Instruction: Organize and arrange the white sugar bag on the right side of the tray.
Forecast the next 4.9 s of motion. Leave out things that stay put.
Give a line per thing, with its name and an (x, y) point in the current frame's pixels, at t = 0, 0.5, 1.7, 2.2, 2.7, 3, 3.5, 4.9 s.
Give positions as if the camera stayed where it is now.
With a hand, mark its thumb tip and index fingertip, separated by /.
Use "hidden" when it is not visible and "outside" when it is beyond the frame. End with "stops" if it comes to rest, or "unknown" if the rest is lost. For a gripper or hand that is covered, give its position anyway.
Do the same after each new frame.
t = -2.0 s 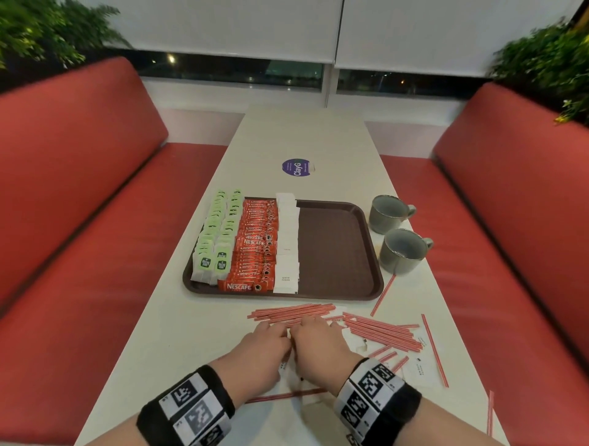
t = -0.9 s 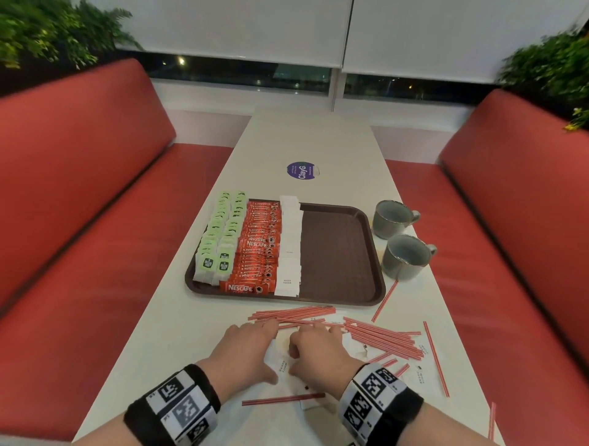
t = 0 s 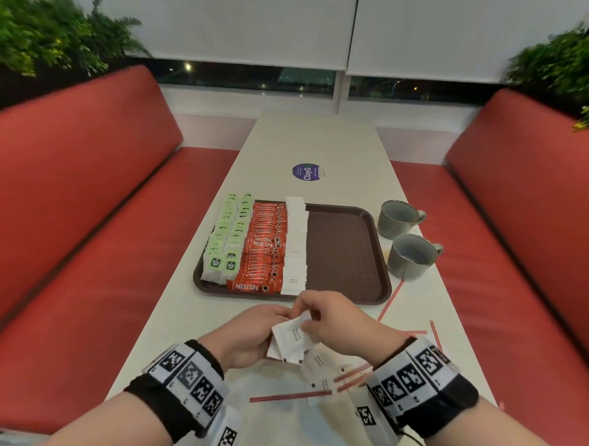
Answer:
stack of white sugar packets: (279, 346) (276, 332) (261, 326) (286, 339) (253, 334) (252, 332) (286, 326) (264, 336)
white sugar packet: (294, 336) (277, 326) hidden hidden hidden hidden hidden hidden
white sugar packet: hidden hidden (327, 341) (290, 331) hidden hidden hidden hidden
white sugar packet: hidden hidden hidden hidden (334, 350) (327, 347) (291, 317) hidden
left hand: (302, 323)/(311, 325) (284, 293)/(301, 294) (274, 321)/(278, 317) (299, 337)/(308, 329) (270, 330)/(274, 323) (272, 329)/(273, 320) (305, 326)/(315, 316) (283, 321)/(283, 324)
right hand: (303, 320)/(290, 318) (282, 306)/(290, 294) (320, 352)/(326, 348) (311, 319)/(312, 317) (327, 357)/(348, 323) (333, 350)/(335, 333) (303, 316)/(302, 319) (326, 329)/(326, 338)

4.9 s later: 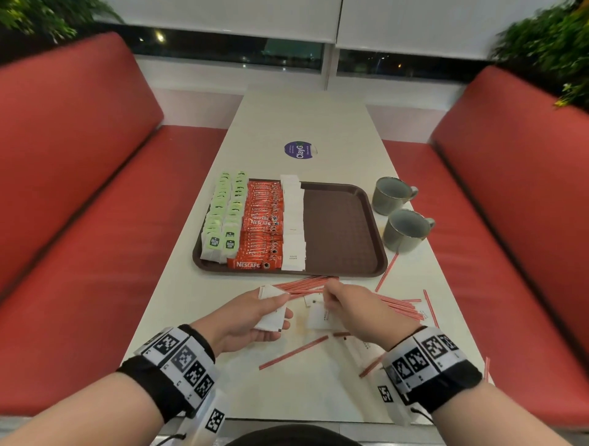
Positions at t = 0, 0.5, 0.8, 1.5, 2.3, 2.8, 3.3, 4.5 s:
stack of white sugar packets: (271, 309) (292, 318) (279, 307) (262, 316) (274, 309) (291, 298) (284, 239) (267, 226)
white sugar packet: (320, 315) (296, 314) hidden hidden hidden hidden hidden hidden
white sugar packet: hidden hidden (325, 315) (325, 315) (336, 310) (318, 297) hidden hidden
white sugar packet: hidden hidden hidden hidden hidden hidden (284, 231) (312, 183)
left hand: (290, 293)/(288, 297) (291, 265)/(326, 306) (299, 297)/(305, 295) (276, 309)/(281, 297) (289, 300)/(288, 295) (314, 277)/(320, 289) (292, 238)/(295, 225) (276, 227)/(276, 214)
right hand: (331, 300)/(331, 308) (302, 295)/(302, 297) (324, 271)/(332, 271) (327, 326)/(335, 303) (337, 313)/(328, 296) (319, 304)/(321, 293) (293, 240)/(300, 241) (323, 177)/(324, 177)

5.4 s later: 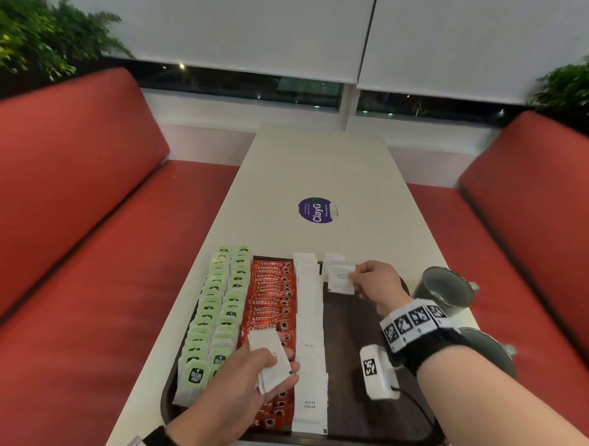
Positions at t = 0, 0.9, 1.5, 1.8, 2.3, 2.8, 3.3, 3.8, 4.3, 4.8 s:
stack of white sugar packets: (270, 360) (271, 347) (267, 358) (249, 367) (255, 366) (276, 356) (287, 364) (265, 361) (262, 357) (282, 358)
white sugar packet: (341, 279) (332, 272) (332, 272) hidden hidden hidden hidden hidden hidden hidden
white sugar packet: hidden (272, 342) (326, 312) (339, 280) (332, 276) (332, 285) (332, 285) hidden hidden hidden
white sugar packet: hidden hidden hidden hidden hidden (275, 353) (286, 357) (338, 286) (334, 288) (332, 293)
left hand: (277, 360)/(287, 340) (280, 354)/(282, 331) (277, 358)/(287, 340) (251, 366)/(257, 345) (264, 366)/(265, 344) (288, 358)/(291, 334) (300, 358)/(306, 338) (281, 350)/(281, 338) (268, 358)/(274, 341) (295, 357)/(302, 333)
right hand: (352, 278)/(355, 279) (307, 292)/(308, 299) (333, 307)/(338, 311) (346, 282)/(348, 284) (342, 280)/(343, 280) (297, 339)/(297, 343) (298, 361)/(306, 365) (346, 290)/(349, 289) (345, 290)/(346, 292) (295, 356)/(300, 361)

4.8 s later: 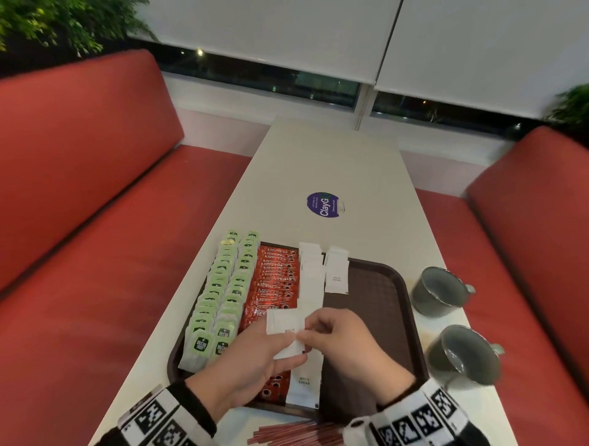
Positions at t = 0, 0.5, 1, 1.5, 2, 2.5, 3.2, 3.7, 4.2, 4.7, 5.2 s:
stack of white sugar packets: (284, 335) (278, 340) (277, 338) (296, 338) (343, 298) (338, 298) stops
white sugar packet: (286, 329) (350, 286) (337, 288) (338, 290) hidden hidden hidden hidden hidden hidden hidden
white sugar packet: hidden hidden hidden hidden hidden outside outside outside (330, 435) (326, 415) (303, 414)
left hand: (297, 334)/(304, 314) (280, 328)/(292, 320) (278, 325)/(291, 320) (302, 330)/(313, 317) (253, 355)/(261, 352) (224, 375)/(235, 368) outside outside outside (292, 435)/outside outside
right hand: (297, 334)/(301, 339) (359, 291)/(364, 294) (347, 290)/(349, 292) (304, 344)/(314, 351) (353, 304)/(353, 305) (362, 291)/(364, 298) outside outside outside outside outside

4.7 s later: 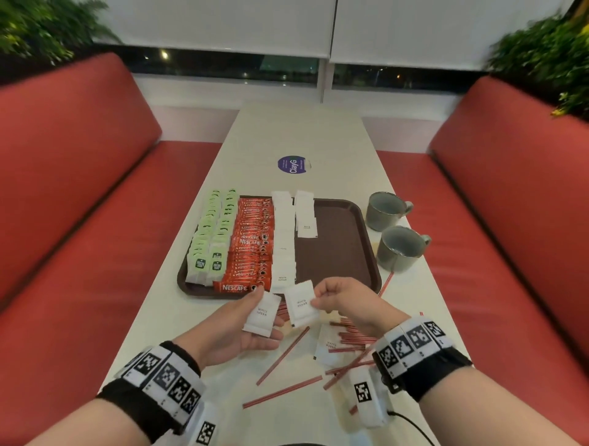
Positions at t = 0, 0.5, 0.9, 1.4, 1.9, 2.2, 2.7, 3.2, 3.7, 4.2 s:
bunch of white sugar packets: (262, 314) (282, 310) (278, 310) (275, 328) (286, 323) (300, 326) (307, 339) (328, 356) (334, 366) (317, 354)
white sugar packet: (302, 303) (284, 301) (296, 298) hidden hidden hidden hidden hidden hidden hidden
white sugar packet: (329, 344) (329, 344) (329, 344) (327, 344) (310, 343) (305, 334) hidden hidden hidden hidden
white sugar packet: (357, 383) (357, 383) (357, 383) (357, 383) (357, 383) (357, 383) (357, 383) (357, 383) (342, 386) (311, 377)
white sugar packet: hidden hidden hidden hidden hidden hidden hidden hidden (420, 340) (411, 356)
red stirrer straw: (283, 392) (283, 392) (283, 392) (283, 392) (283, 392) (283, 392) (283, 392) (274, 394) (268, 394) hidden
red stirrer straw: hidden hidden hidden hidden hidden (382, 395) (382, 395) (382, 395) (364, 415) (363, 410)
left hand: (267, 287)/(281, 301) (291, 300)/(302, 299) (275, 276)/(299, 285) (286, 320)/(291, 319) (310, 338)/(308, 322) (308, 323)/(314, 313) (323, 336)/(326, 333) (340, 362)/(334, 339) (345, 367)/(349, 353) (325, 353)/(329, 357)
right hand: (308, 305)/(311, 303) (294, 308)/(300, 306) (303, 305)/(309, 305) (321, 352)/(325, 323) (311, 330)/(311, 324) (340, 310)/(340, 308) (380, 358)/(393, 345) (394, 350)/(386, 350) (369, 362)/(373, 359) (405, 362)/(411, 348)

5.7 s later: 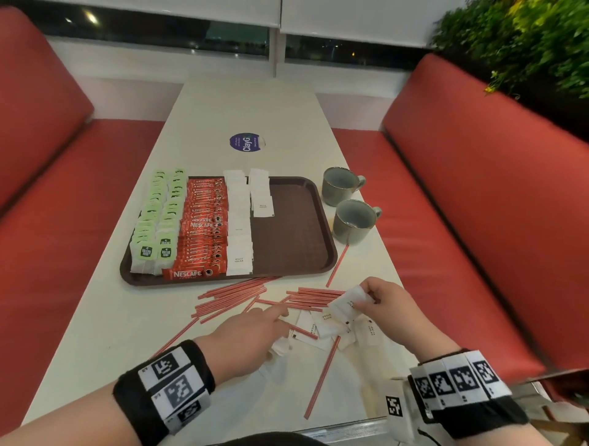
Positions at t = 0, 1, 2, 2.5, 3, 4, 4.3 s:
bunch of white sugar packets: (281, 346) (220, 275) (191, 241) (182, 245) (184, 240) (191, 243) (194, 239)
white sugar packet: (351, 304) (235, 315) (225, 242) (263, 211) (262, 209) hidden hidden
white sugar packet: hidden hidden hidden (200, 247) (202, 240) (261, 215) (254, 211)
left hand: (265, 344)/(288, 332) (236, 294)/(237, 287) (207, 234)/(212, 226) (191, 242)/(186, 232) (193, 235)/(187, 227) (193, 239)/(198, 231) (199, 234)/(204, 226)
right hand: (358, 303)/(360, 304) (237, 310)/(240, 307) (228, 234)/(235, 243) (269, 203)/(268, 206) (263, 214)/(273, 215) (270, 217)/(271, 218) (249, 200)/(254, 205)

